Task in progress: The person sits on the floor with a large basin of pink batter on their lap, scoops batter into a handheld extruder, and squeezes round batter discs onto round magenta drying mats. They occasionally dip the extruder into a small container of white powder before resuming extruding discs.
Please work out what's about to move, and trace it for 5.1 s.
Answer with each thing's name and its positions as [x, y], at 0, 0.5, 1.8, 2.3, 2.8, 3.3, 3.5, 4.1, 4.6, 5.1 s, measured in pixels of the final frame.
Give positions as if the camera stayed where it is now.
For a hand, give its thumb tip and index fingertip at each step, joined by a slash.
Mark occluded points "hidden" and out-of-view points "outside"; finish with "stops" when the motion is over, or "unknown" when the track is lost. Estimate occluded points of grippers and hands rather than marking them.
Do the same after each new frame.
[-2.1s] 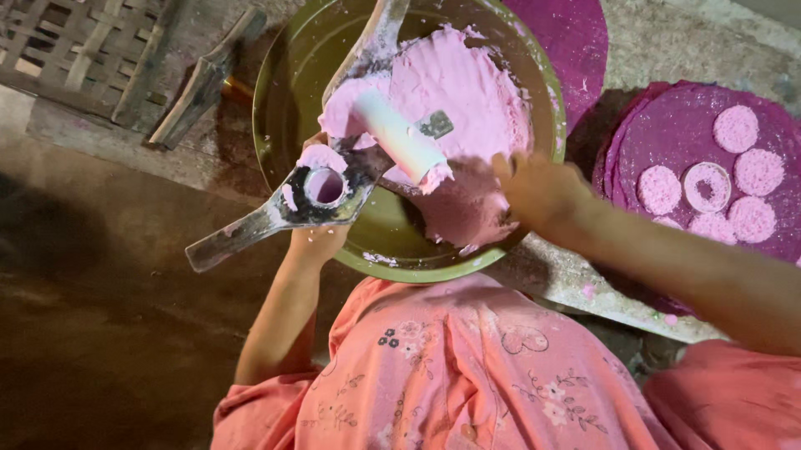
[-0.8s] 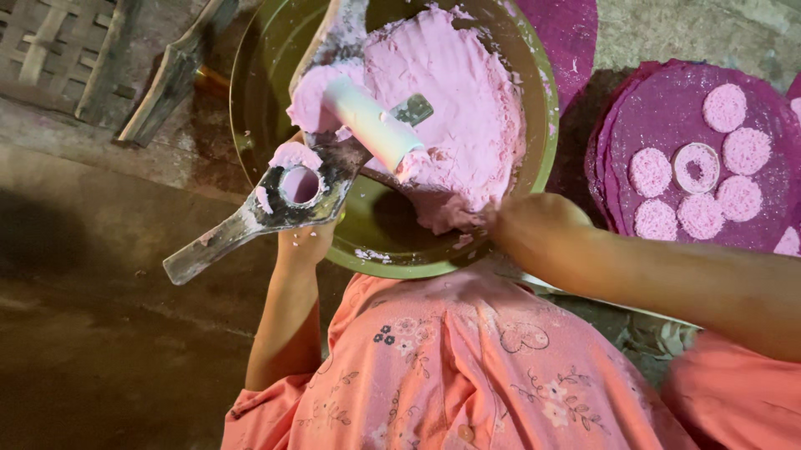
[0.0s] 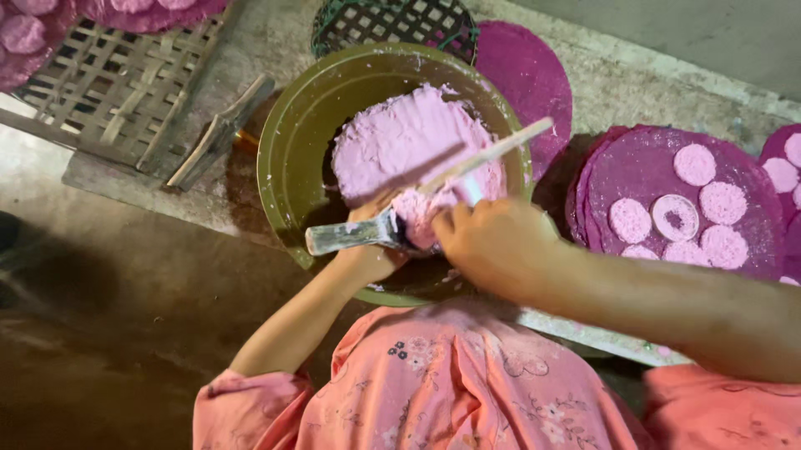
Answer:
extruder barrel with dark handles and brass nozzle: [398, 228] [394, 207] [377, 153] [402, 187] [380, 181] [356, 151] [369, 145] [344, 129] [388, 133] [423, 141]
extruder plunger with pale wooden handles: [453, 175] [451, 147] [379, 31] [462, 121] [437, 127] [407, 72] [421, 59] [410, 69] [437, 36] [476, 55]
long narrow metal spatula: hidden hidden [462, 160] [481, 189] [484, 187] [458, 130] [434, 187] [505, 161] [488, 141] [477, 131]
left hand: [416, 242]/[414, 203] [405, 232]/[402, 176] [386, 150]/[342, 69] [396, 164]/[394, 102] [404, 183]/[401, 136] [389, 152]/[376, 126] [389, 139]/[376, 85] [373, 158]/[378, 145] [426, 170]/[425, 155] [443, 179]/[443, 162]
right hand: [470, 240]/[467, 224] [472, 226]/[460, 203] [471, 185]/[464, 154] [494, 198]/[476, 185] [535, 214]/[519, 192] [494, 190]/[494, 149] [455, 215]/[443, 176] [520, 196]/[507, 165] [497, 171]/[496, 138] [474, 163]/[470, 175]

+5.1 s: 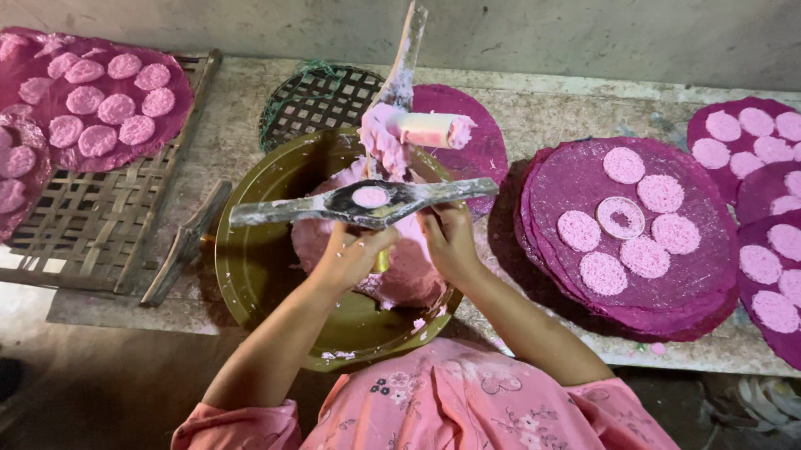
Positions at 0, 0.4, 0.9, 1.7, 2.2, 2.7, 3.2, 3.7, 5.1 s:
extruder barrel with dark handles and brass nozzle: [369, 204] [292, 181] [500, 252] [708, 222] [689, 215] [636, 208] [649, 206] [709, 200] [778, 265]
extruder plunger with pale wooden handles: [394, 122] [292, 91] [687, 216] [795, 217] [774, 199] [682, 195] [705, 199] [782, 225] outside
long narrow metal spatula: [419, 181] [390, 230] [390, 226] [391, 220] stops
left hand: [395, 233]/[393, 218] [327, 207]/[327, 192] [530, 281]/[535, 249] [721, 251]/[767, 161] [653, 135]/[678, 112] [590, 122]/[608, 119] [594, 122]/[636, 137] [567, 235]/[576, 185] [591, 260]/[604, 202]
right hand: [422, 211]/[422, 223] [402, 253]/[391, 218] [707, 222]/[663, 160] outside/[728, 273] outside/[718, 247] [724, 231]/[673, 257] [752, 234]/[683, 243] [791, 272]/[711, 244] outside/[740, 304]

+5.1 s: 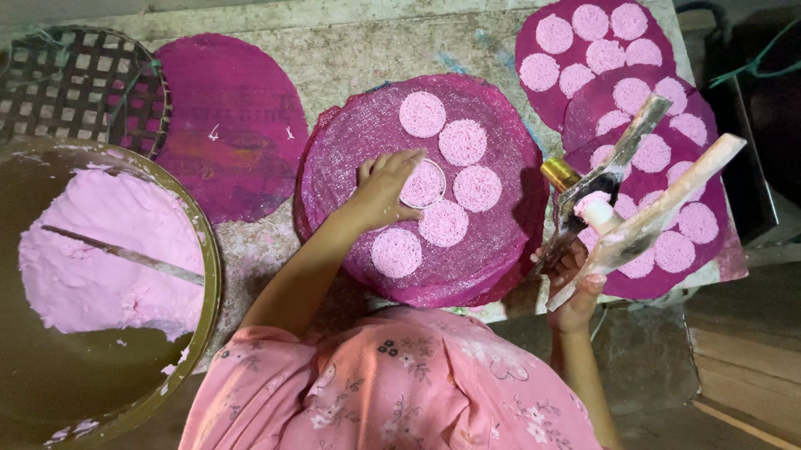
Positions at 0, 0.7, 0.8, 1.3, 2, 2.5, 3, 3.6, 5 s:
extruder barrel with dark handles and brass nozzle: [588, 196] [585, 197] [588, 199] [587, 202] [571, 193] [585, 204] [529, 141] [211, 141] [170, 139]
extruder plunger with pale wooden handles: [628, 231] [624, 234] [626, 235] [625, 237] [632, 230] [638, 255] [593, 174] [179, 169] [191, 189]
white ring mold: [421, 183] [421, 182] [421, 183] [420, 181] [351, 148] [351, 148] [351, 148] [351, 148] [495, 201]
stack of round magenta drying mats: [421, 190] [421, 190] [421, 190] [421, 190] [421, 190] [421, 190] [421, 190] [421, 190] [300, 83]
pink batter disc: [422, 184] [422, 184] [422, 184] [422, 184] [422, 184] [409, 157] hidden hidden hidden
left hand: [422, 220]/[426, 154] [422, 212]/[439, 182] [421, 214]/[431, 159] [422, 217]/[425, 145] [413, 202]/[418, 151] [402, 164]/[410, 151] [134, 275]/[72, 249] [263, 300]/[248, 268] [276, 159]/[256, 138]
right hand: [600, 282]/[565, 236] [599, 279]/[564, 236] [600, 279]/[565, 236] [601, 285]/[566, 239] [617, 284]/[551, 229] [616, 304]/[563, 238] [564, 223]/[526, 179] [226, 191]/[244, 141] [522, 195]/[523, 182]

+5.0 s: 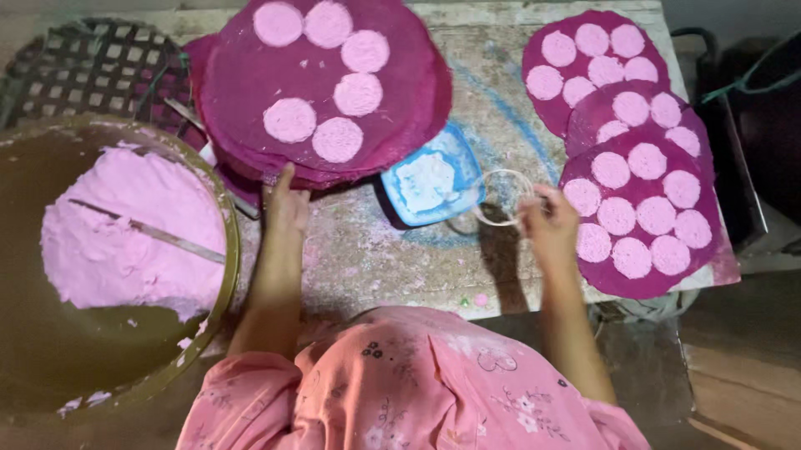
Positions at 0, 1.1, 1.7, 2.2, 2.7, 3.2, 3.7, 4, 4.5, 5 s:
white ring mold: [502, 198] [446, 235] [431, 213] [450, 210] [455, 203] [442, 187] [444, 204] [445, 215] [454, 205] [432, 189]
small blue container of white powder: [432, 175] [455, 229] stops
left hand: [293, 150]/[274, 130] [414, 223]/[399, 186] [417, 198]/[429, 211] [438, 191]/[446, 197] [457, 215]/[464, 215] [424, 198]/[437, 203] [433, 204]/[443, 213] [434, 199]/[443, 206] [441, 217]/[452, 219] [421, 201]/[430, 204]
right hand: [527, 194]/[529, 182] [460, 224]/[452, 213] [439, 238]/[439, 226] [448, 248]/[442, 230] [453, 235]/[452, 225] [422, 239]/[423, 222] [460, 246]/[446, 226] [447, 250]/[442, 238] [451, 237]/[448, 230] [415, 244]/[419, 225]

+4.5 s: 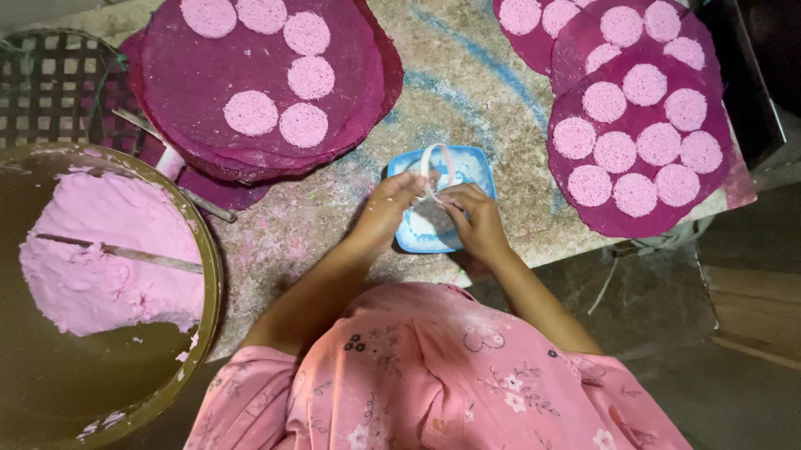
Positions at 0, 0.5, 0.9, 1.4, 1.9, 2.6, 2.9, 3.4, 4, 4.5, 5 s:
extruder plunger with pale wooden handles: [175, 175] [175, 175] [175, 175] [175, 175] [175, 175] [175, 175] [175, 175] [175, 175] [175, 175] [175, 175] [162, 157]
white ring mold: [437, 171] [410, 159] [422, 171] [424, 182] [436, 180] [480, 182] [481, 178] [430, 231] [486, 157] [434, 137] [432, 140]
stack of round magenta drying mats: [268, 70] [268, 70] [268, 70] [268, 70] [268, 70] [267, 70] [273, 61] [362, 51] [437, 144] stops
left hand: [427, 184]/[440, 185] [402, 172]/[413, 173] [414, 178]/[427, 181] [412, 165]/[427, 167] [431, 181]/[443, 179] [284, 146]/[281, 141] [278, 132]/[272, 114] [306, 166]/[307, 136] [399, 227]/[400, 210] [337, 214]/[322, 199] [320, 227]/[304, 212]
right hand: [441, 204]/[436, 197] [406, 216]/[407, 196] [445, 193]/[431, 188] [443, 214]/[433, 203] [444, 206]/[442, 199] [482, 205]/[478, 202] [492, 204]/[488, 200] [455, 251]/[445, 238] [507, 189]/[499, 177] [463, 163]/[446, 151] [239, 167]/[227, 128]

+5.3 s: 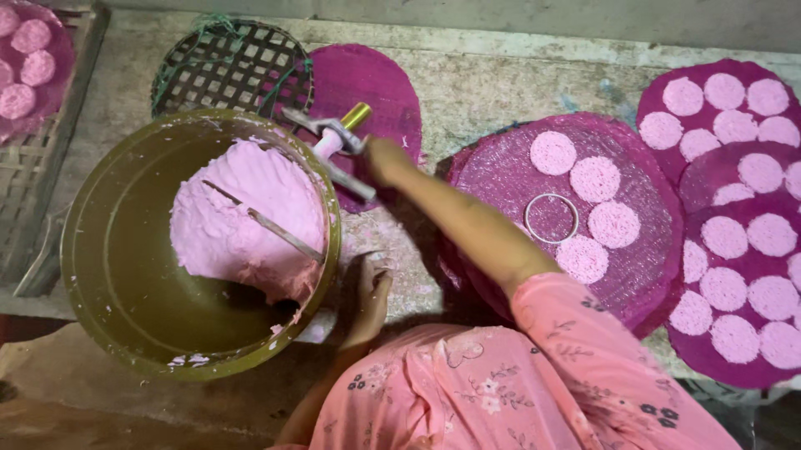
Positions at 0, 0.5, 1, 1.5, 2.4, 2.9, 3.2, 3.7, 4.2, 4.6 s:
extruder barrel with dark handles and brass nozzle: [338, 135] [659, 135] [577, 273] [618, 192] [594, 172] [594, 179] [590, 179] [697, 185] [718, 248] [663, 224]
extruder plunger with pale wooden handles: [323, 156] [739, 138] [626, 252] [632, 179] [598, 173] [606, 172] [602, 174] [725, 210] [752, 274] [694, 241]
white ring mold: [551, 219] [551, 219] [551, 219] [551, 219] [551, 219] [551, 219] [551, 219] [551, 220] [534, 195] [519, 183]
left hand: [387, 274]/[379, 259] [490, 240]/[504, 224] [492, 147]/[574, 127] [513, 134]/[522, 117] [498, 90]/[508, 97] [507, 96]/[518, 102] [509, 91]/[524, 97] [533, 254]/[527, 184] [520, 232]/[508, 168] [514, 207]/[483, 141]
right hand: [350, 160]/[355, 150] [697, 200]/[636, 221] [667, 297]/[599, 308] [671, 217]/[635, 224] [609, 211]/[604, 239] [625, 208]/[619, 240] [614, 209]/[606, 230] [713, 276]/[648, 243] [727, 322]/[693, 276] [693, 289]/[631, 273]

